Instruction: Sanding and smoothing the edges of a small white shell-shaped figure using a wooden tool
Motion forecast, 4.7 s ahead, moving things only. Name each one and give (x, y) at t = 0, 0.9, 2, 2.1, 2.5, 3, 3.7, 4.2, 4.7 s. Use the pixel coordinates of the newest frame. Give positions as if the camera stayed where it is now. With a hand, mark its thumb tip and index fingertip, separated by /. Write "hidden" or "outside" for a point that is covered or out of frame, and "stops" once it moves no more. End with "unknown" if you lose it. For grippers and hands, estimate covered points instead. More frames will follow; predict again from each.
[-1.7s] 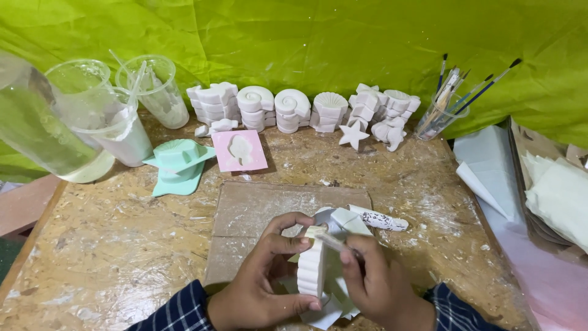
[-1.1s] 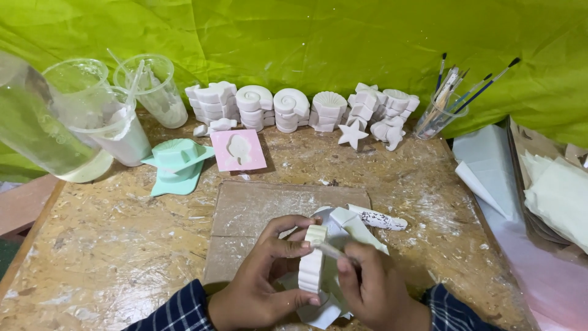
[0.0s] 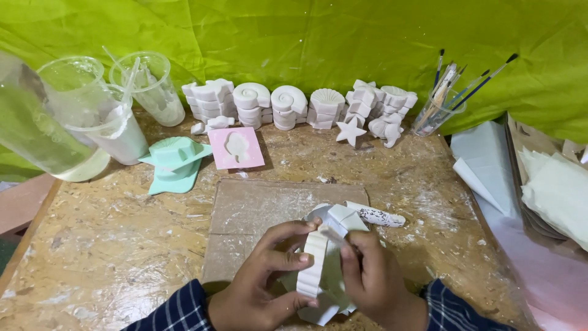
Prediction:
white plaster shell figure: (311, 265) (298, 238) (290, 229) (291, 228) (294, 226) (293, 222) (292, 222) (297, 229) (297, 230)
plaster-coated wooden stick tool: (337, 239) (326, 221) (324, 230) (325, 227) (318, 222) (301, 244) (317, 224) (303, 241) (324, 217)
left hand: (313, 299)/(305, 263) (298, 252)/(303, 208) (289, 242)/(294, 199) (288, 241)/(293, 198) (297, 263)/(288, 191) (283, 268)/(288, 196) (279, 269)/(286, 195) (287, 274)/(294, 201) (294, 271)/(293, 201)
right hand: (345, 252)/(344, 246) (345, 233)/(340, 217) (338, 242)/(336, 227) (339, 240)/(337, 225) (337, 240)/(330, 222) (325, 261)/(315, 240) (335, 242)/(331, 227) (326, 263)/(318, 242) (341, 234)/(340, 220)

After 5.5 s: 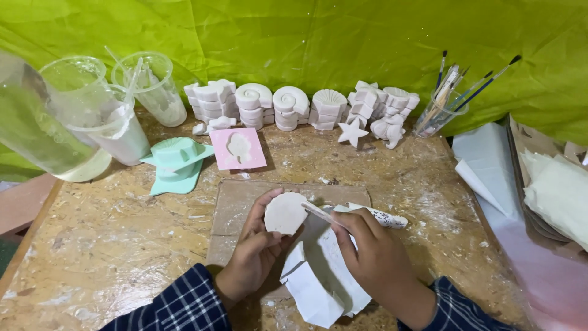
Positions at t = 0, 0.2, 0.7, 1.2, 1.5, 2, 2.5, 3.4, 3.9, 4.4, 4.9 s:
white plaster shell figure: (286, 213) (285, 217) (293, 230) (314, 236) (329, 241) (316, 236) (311, 232) (280, 298) (323, 216) (318, 227) (318, 230)
plaster-coated wooden stick tool: (322, 214) (306, 232) (329, 216) (337, 238) (344, 219) (359, 227) (366, 216) (382, 212) (364, 213) (321, 254) (332, 242)
folded white paper tray: (329, 265) (329, 265) (329, 265) (329, 265) (329, 265) (349, 265) (344, 236) (328, 235) stops
left hand: (279, 238)/(281, 194) (279, 244)/(281, 192) (288, 266)/(287, 199) (324, 275)/(306, 199) (340, 267)/(322, 204) (327, 265)/(304, 201) (322, 263)/(298, 197) (300, 322)/(263, 273) (335, 245)/(315, 187) (319, 261)/(312, 197) (321, 263)/(312, 197)
right hand: (335, 233)/(334, 217) (325, 248)/(321, 235) (348, 232)/(351, 226) (364, 251)/(359, 236) (366, 229)/(363, 219) (346, 256)/(352, 212) (362, 228)/(362, 211) (369, 220)/(371, 200) (366, 235)/(373, 209) (348, 275)/(342, 256) (351, 263)/(349, 248)

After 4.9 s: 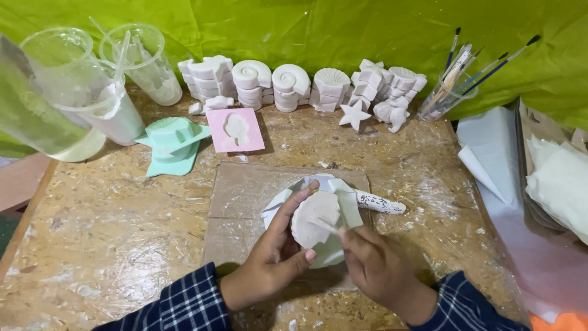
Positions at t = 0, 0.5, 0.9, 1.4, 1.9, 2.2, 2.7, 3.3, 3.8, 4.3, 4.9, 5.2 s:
white plaster shell figure: (315, 219) (307, 212) (302, 212) (304, 215) (307, 220) (310, 222) (310, 224) (310, 224) (307, 218) (307, 218) stops
plaster-coated wooden stick tool: (329, 227) (339, 216) (323, 236) (334, 224) (339, 220) (341, 220) (334, 228) (334, 215) (319, 214) (314, 237) (316, 244) (319, 243)
left hand: (316, 251)/(309, 186) (310, 245)/(298, 182) (315, 246)/(290, 180) (320, 246)/(295, 183) (323, 249)/(306, 185) stops
right hand: (347, 248)/(346, 234) (353, 237)/(355, 220) (342, 255)/(342, 240) (351, 247)/(351, 226) (356, 244)/(357, 227) (359, 242)/(359, 226) (352, 247)/(352, 237) (357, 235)/(354, 222) (342, 232)/(339, 222) (340, 248)/(333, 238) (339, 256)/(333, 244) (342, 255)/(339, 243)

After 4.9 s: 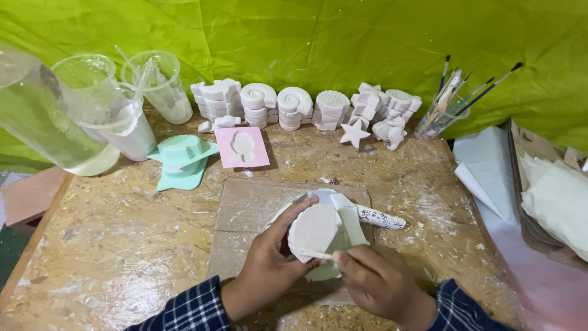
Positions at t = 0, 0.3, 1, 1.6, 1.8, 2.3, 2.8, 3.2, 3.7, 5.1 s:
white plaster shell figure: (312, 233) (312, 233) (311, 228) (304, 228) (300, 234) (300, 247) (300, 248) (305, 255) (307, 256) (311, 259)
plaster-coated wooden stick tool: (320, 256) (323, 255) (336, 239) (331, 244) (320, 250) (325, 241) (309, 269) (321, 251) (314, 263) (322, 249)
left hand: (324, 261)/(311, 200) (324, 267)/(311, 200) (314, 262)/(308, 200) (275, 212)/(317, 216) (273, 207)/(316, 230) (274, 209)/(321, 241) (272, 210)/(324, 231) (280, 222)/(318, 264) (282, 222)/(331, 253) (290, 223)/(314, 271)
right hand: (342, 268)/(336, 255) (346, 267)/(343, 254) (354, 256)/(356, 244) (350, 260)/(352, 246) (345, 263)/(342, 249) (348, 255)/(346, 244) (334, 279)/(330, 268) (346, 259)/(344, 251) (336, 277)/(333, 266) (344, 264)/(346, 251)

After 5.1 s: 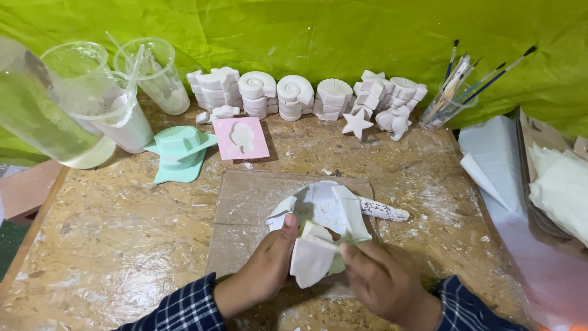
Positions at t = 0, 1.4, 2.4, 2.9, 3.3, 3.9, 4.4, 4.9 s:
white plaster shell figure: (311, 255) (311, 264) (307, 230) (306, 220) (308, 222) (308, 218) (310, 227) (307, 237)
plaster-coated wooden stick tool: (323, 244) (319, 256) (318, 257) (343, 226) (342, 228) (332, 229) (334, 227) (315, 257)
left hand: (290, 218)/(315, 266) (302, 219)/(310, 285) (283, 204)/(319, 205) (274, 221)/(301, 189) (276, 221)/(305, 190) (280, 220)/(304, 188) (281, 223)/(311, 194) (278, 215)/(317, 203)
right hand: (346, 259)/(348, 246) (345, 264)/(344, 255) (343, 265)/(338, 256) (362, 247)/(364, 233) (357, 248)/(354, 226) (351, 253)/(346, 228) (350, 250)/(350, 229) (342, 271)/(337, 252)

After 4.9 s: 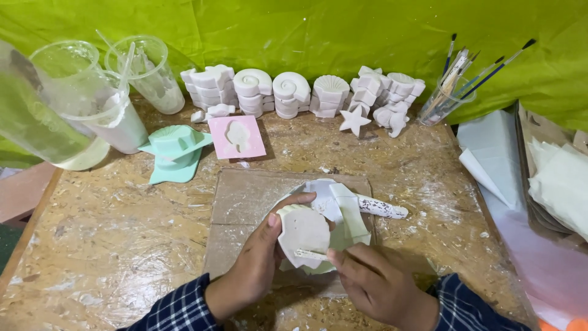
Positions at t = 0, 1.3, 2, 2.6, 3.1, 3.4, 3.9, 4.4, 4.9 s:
white plaster shell figure: (304, 236) (304, 250) (306, 252) (307, 252) (303, 248) (303, 248) (299, 245) (300, 245) (304, 250)
plaster-coated wooden stick tool: (313, 256) (323, 230) (306, 259) (309, 250) (300, 267) (300, 267) (311, 258) (325, 231) (311, 255)
left hand: (274, 215)/(315, 202) (282, 210)/(326, 216) (285, 213)/(330, 223) (287, 213)/(335, 234) (282, 208)/(326, 223) (282, 207)/(329, 224) (274, 205)/(321, 216) (276, 206)/(323, 210) (284, 209)/(333, 221)
right hand: (341, 269)/(335, 251) (350, 247)/(346, 232) (336, 269)/(327, 258) (340, 266)/(332, 249) (334, 273)/(323, 266) (335, 274)/(324, 264) (336, 269)/(332, 257) (352, 245)/(345, 230) (338, 262)/(330, 252)

